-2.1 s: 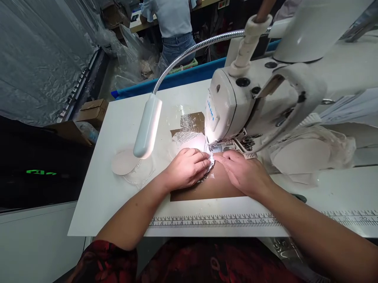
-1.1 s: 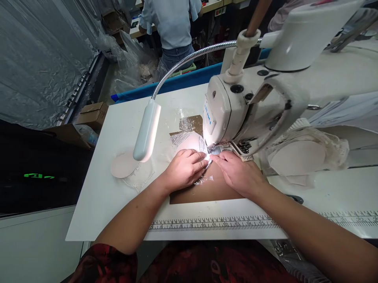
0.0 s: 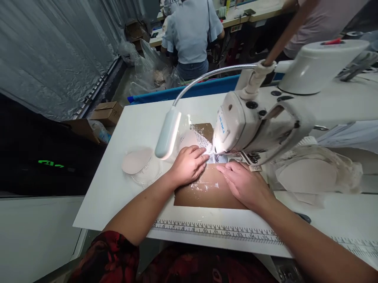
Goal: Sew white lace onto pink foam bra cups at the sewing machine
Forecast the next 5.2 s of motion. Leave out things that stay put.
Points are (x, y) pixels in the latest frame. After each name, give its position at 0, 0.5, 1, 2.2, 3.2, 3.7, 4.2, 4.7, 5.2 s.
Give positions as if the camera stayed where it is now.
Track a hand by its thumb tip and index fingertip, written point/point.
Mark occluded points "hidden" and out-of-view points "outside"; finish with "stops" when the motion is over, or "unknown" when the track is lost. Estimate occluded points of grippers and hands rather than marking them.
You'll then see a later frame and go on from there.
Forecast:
pink foam bra cup with white lace: (192, 145) (183, 150) (182, 140) stops
pink foam bra cup with white lace: (138, 162) (138, 162) (144, 202) (209, 192) (205, 184) (201, 184) (200, 177) (201, 174) (201, 169)
left hand: (207, 164)/(210, 157) (183, 148)/(178, 131) (140, 192)/(140, 188) (217, 179)/(218, 167) (221, 190)/(221, 173) (216, 184)/(219, 171) (210, 175)/(217, 167) (210, 174)/(221, 167) (210, 172)/(219, 165)

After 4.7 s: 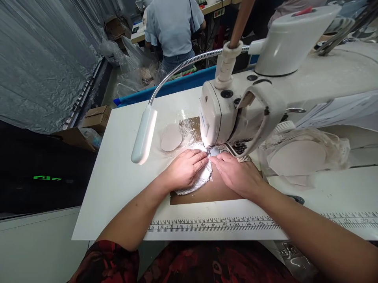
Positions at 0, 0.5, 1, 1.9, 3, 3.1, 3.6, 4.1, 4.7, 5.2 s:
pink foam bra cup with white lace: (194, 171) (194, 165) (191, 159) (191, 156) (188, 154) (187, 152) (188, 152) (188, 151) (188, 150) (186, 148)
left hand: (202, 169)/(213, 160) (202, 168)/(210, 159) (202, 165)/(207, 153) (199, 163)/(194, 169) (200, 172)/(206, 164) (198, 172)/(206, 166) (197, 174)/(207, 172) (200, 176)/(208, 175) (202, 169)/(208, 160) (202, 166)/(208, 158)
right hand: (222, 165)/(211, 160) (222, 165)/(210, 160) (220, 164)/(209, 159) (222, 166)/(208, 161) (223, 168)/(209, 162) (223, 173)/(209, 168) (224, 176)/(209, 175) (225, 176)/(210, 175) (221, 176)/(211, 176) (226, 168)/(212, 164)

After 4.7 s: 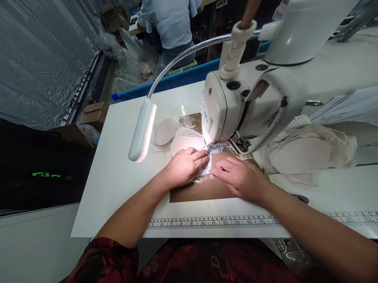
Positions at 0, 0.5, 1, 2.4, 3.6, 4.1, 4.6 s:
pink foam bra cup with white lace: (188, 147) (187, 145) (183, 143) (191, 162) (180, 148) (184, 163) (191, 181)
black thread snips: (301, 199) (301, 199) (301, 199) (301, 199) (301, 199) (262, 201) (263, 197)
left hand: (203, 166)/(209, 157) (203, 163)/(209, 156) (199, 159)/(207, 151) (210, 173)/(211, 158) (197, 157)/(199, 145) (196, 172)/(200, 172) (192, 172)/(190, 151)
right hand: (223, 174)/(212, 173) (227, 166)/(213, 162) (229, 162)/(212, 156) (224, 172)/(215, 170) (218, 165)/(208, 157) (273, 202)/(258, 192) (282, 205)/(256, 190)

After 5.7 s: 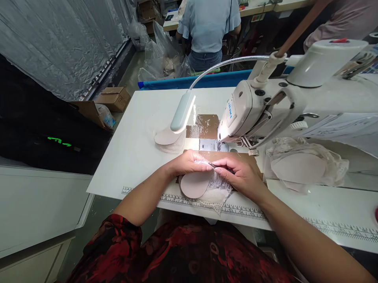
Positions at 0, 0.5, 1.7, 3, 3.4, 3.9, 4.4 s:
pink foam bra cup with white lace: (169, 140) (169, 140) (169, 140) (169, 140) (169, 140) (181, 149) (184, 177)
pink foam bra cup with white lace: (200, 186) (200, 189) (208, 187) (206, 197) (206, 198) (201, 198) (228, 202)
black thread snips: (220, 167) (217, 168) (230, 168) (224, 175) (215, 175) (203, 188) (211, 165)
left hand: (213, 170)/(212, 172) (215, 175)/(202, 177) (188, 162)/(189, 157) (209, 175)/(208, 174) (210, 174)/(206, 176) (184, 145)/(183, 130) (190, 154)/(186, 156)
right hand: (217, 168)/(211, 165) (213, 169)/(210, 170) (223, 172)/(227, 175) (219, 177)/(213, 172) (210, 174)/(206, 175) (209, 190)/(200, 190) (204, 170)/(200, 160)

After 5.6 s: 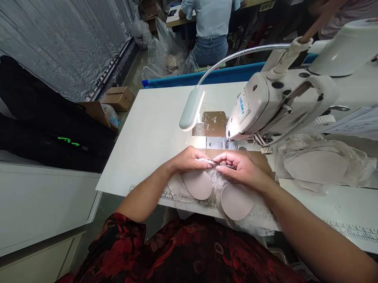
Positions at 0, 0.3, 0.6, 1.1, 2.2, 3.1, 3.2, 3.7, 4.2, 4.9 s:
pink foam bra cup with white lace: (197, 183) (198, 183) (198, 184) (198, 185) (197, 180) (197, 183) (197, 184) (196, 184) (159, 126) (145, 127)
pink foam bra cup with white lace: (238, 202) (238, 202) (238, 202) (238, 202) (238, 202) (238, 202) (238, 202) (241, 204) (194, 156) (185, 130)
black thread snips: (221, 165) (219, 164) (220, 164) (218, 157) (220, 155) (213, 161) (212, 161) (259, 190) (214, 169) (272, 183)
left hand: (213, 167)/(211, 167) (214, 167)/(208, 169) (214, 167)/(203, 170) (216, 169)/(210, 170) (210, 165)/(210, 165) (215, 168)/(209, 170) (215, 168)/(206, 171) (202, 177)/(194, 171) (152, 128)/(162, 120) (170, 134)/(167, 122)
right hand: (216, 166)/(212, 164) (214, 165)/(210, 164) (217, 167)/(214, 166) (213, 159)/(211, 156) (217, 158)/(211, 154) (213, 164)/(210, 162) (211, 163)/(209, 162) (247, 195)/(249, 189) (204, 162)/(193, 156) (252, 179)/(252, 171)

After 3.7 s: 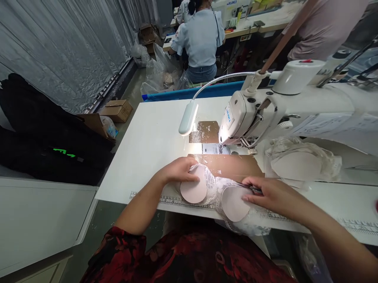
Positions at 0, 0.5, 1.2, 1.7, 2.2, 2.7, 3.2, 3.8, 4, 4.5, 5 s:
pink foam bra cup with white lace: (195, 186) (160, 134) (146, 135) stops
pink foam bra cup with white lace: (237, 204) (192, 159) (183, 138) stops
black thread snips: (251, 188) (209, 164) (260, 180) (358, 176) outside (269, 184) (299, 205) stops
pink foam bra cup with loose lace: (297, 166) (297, 166) (297, 166) (311, 165) (332, 198) (211, 188) (206, 191) (153, 184) (188, 185) (254, 211) hidden
pink foam bra cup with loose lace: hidden hidden hidden hidden hidden hidden hidden (185, 178) (181, 207) (181, 178) (153, 169)
left hand: (200, 180)/(192, 175) (155, 135)/(163, 128) (170, 142)/(166, 131) (226, 176)/(233, 167) (289, 217)/(334, 192) (215, 198)/(211, 168) (203, 195)/(204, 190) (148, 176)/(149, 173) (187, 169)/(185, 170) (180, 152)/(181, 141) (174, 181)/(180, 165)
right hand: (242, 195)/(243, 190) (201, 163)/(192, 159) (245, 179)/(244, 172) (324, 168)/(313, 170) (352, 200)/(341, 204) (262, 188)/(255, 177) (214, 188)/(209, 187) (193, 174)/(191, 159) (192, 195)/(183, 180) (264, 203)/(249, 191) unknown

